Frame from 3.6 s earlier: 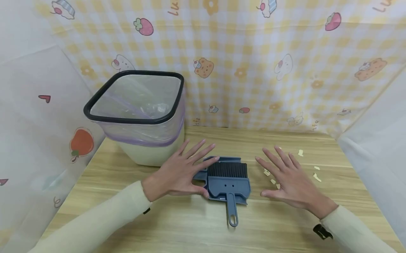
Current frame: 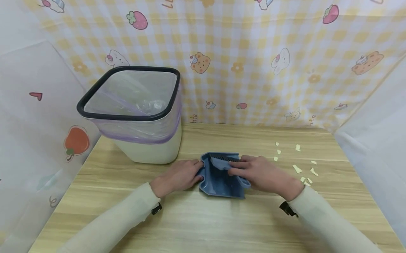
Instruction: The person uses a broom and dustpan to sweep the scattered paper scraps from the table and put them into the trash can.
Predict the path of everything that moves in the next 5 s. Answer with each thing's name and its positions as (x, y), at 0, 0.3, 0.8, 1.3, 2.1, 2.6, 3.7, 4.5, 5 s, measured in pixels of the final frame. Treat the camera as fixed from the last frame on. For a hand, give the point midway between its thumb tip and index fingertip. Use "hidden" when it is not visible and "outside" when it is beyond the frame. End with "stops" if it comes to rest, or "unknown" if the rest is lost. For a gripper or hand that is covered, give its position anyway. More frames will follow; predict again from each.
blue hand brush with black bristles: (225, 165) (232, 154) (270, 140) (283, 131) (281, 137) (265, 146) (275, 153) (258, 155) (272, 164)
bunch of pale yellow paper scraps: (276, 158) (276, 158) (276, 158) (276, 158) (276, 158) (279, 173) (277, 169) (270, 168) (261, 169)
right hand: (236, 174) (241, 165) (273, 143) (286, 136) (284, 143) (268, 152) (274, 154) (257, 153) (270, 158)

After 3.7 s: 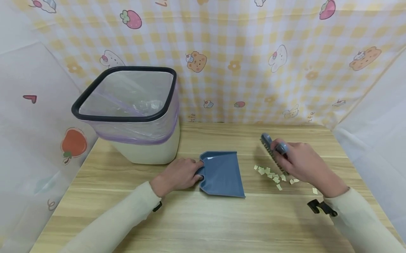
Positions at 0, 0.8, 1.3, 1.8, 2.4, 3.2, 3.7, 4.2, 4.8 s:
blue hand brush with black bristles: (273, 151) (256, 154) (270, 163) (265, 169) (255, 167) (235, 163) (252, 159) (249, 166) (244, 161)
bunch of pale yellow paper scraps: (270, 174) (263, 173) (254, 176) (247, 175) (243, 171) (223, 179) (222, 181) stops
right hand: (272, 153) (255, 152) (268, 157) (262, 163) (254, 158) (235, 153) (252, 151) (248, 155) (246, 149)

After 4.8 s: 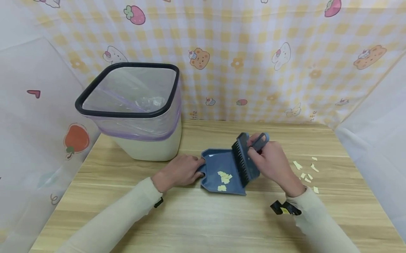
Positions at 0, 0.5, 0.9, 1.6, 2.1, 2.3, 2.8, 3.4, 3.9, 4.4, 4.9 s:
blue plastic dustpan: (221, 171) (221, 171) (220, 171) (222, 165) (228, 159) (231, 155) (234, 146) (230, 127) (213, 105) (186, 92) (153, 83)
blue hand brush with black bristles: (246, 159) (261, 164) (263, 167) (263, 167) (264, 167) (264, 167) (265, 176) (263, 169) stops
bunch of pale yellow paper scraps: (224, 179) (224, 179) (223, 179) (226, 174) (232, 169) (234, 166) (239, 157) (235, 139) (220, 115) (194, 98) (162, 89)
left hand: (200, 171) (200, 171) (199, 170) (199, 164) (201, 158) (201, 154) (203, 145) (196, 127) (179, 106) (154, 92) (120, 86)
right hand: (248, 147) (263, 151) (264, 154) (264, 153) (263, 153) (263, 153) (264, 152) (261, 151) (263, 152) stops

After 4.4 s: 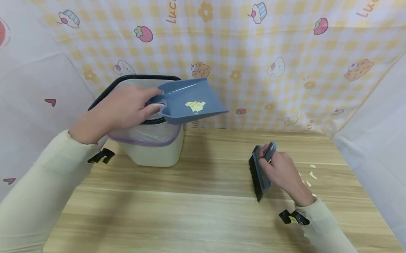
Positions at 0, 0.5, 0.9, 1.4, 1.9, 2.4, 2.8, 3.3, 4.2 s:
blue plastic dustpan: (188, 100) (158, 92) (135, 93) (133, 94) (141, 93) (143, 93) (137, 91) (130, 84) (174, 100)
bunch of pale yellow paper scraps: (195, 106) (167, 97) (144, 99) (141, 104) (151, 114) hidden hidden hidden hidden
left hand: (159, 100) (129, 95) (105, 98) (103, 98) (112, 94) (112, 88) (105, 93) (96, 95) (134, 107)

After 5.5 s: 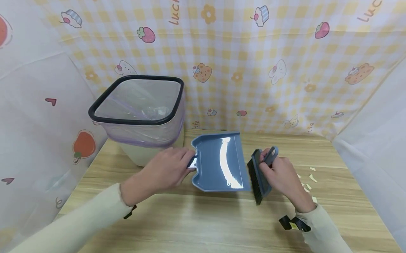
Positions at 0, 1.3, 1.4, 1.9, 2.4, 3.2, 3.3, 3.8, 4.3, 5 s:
blue plastic dustpan: (218, 162) (224, 183) stops
blue hand brush with black bristles: (260, 175) (259, 175) (259, 175) (261, 171) (293, 164) (298, 172) (293, 172) (274, 171) (278, 168) (284, 174)
bunch of pale yellow paper scraps: (301, 179) (301, 179) (301, 179) (301, 179) (301, 179) (289, 187) (288, 186) (268, 182) stops
left hand: (191, 164) (204, 179) stops
right hand: (260, 162) (259, 161) (259, 161) (262, 157) (294, 149) (298, 160) (293, 160) (273, 158) (275, 158) (281, 166)

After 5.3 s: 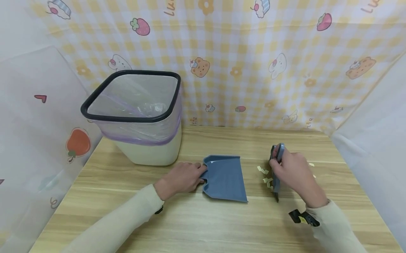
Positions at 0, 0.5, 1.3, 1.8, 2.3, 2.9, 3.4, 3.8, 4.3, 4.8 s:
blue hand brush with black bristles: (276, 172) (271, 161) (280, 170) (268, 174) (258, 173) (247, 172) (240, 170) (248, 165) (241, 169) (250, 166)
bunch of pale yellow paper scraps: (266, 179) (260, 175) (259, 176) (258, 175) (251, 175) (241, 176) (231, 177) (225, 179) stops
right hand: (274, 160) (271, 152) (277, 161) (266, 164) (254, 162) (244, 161) (240, 159) (251, 154) (241, 159) (250, 155)

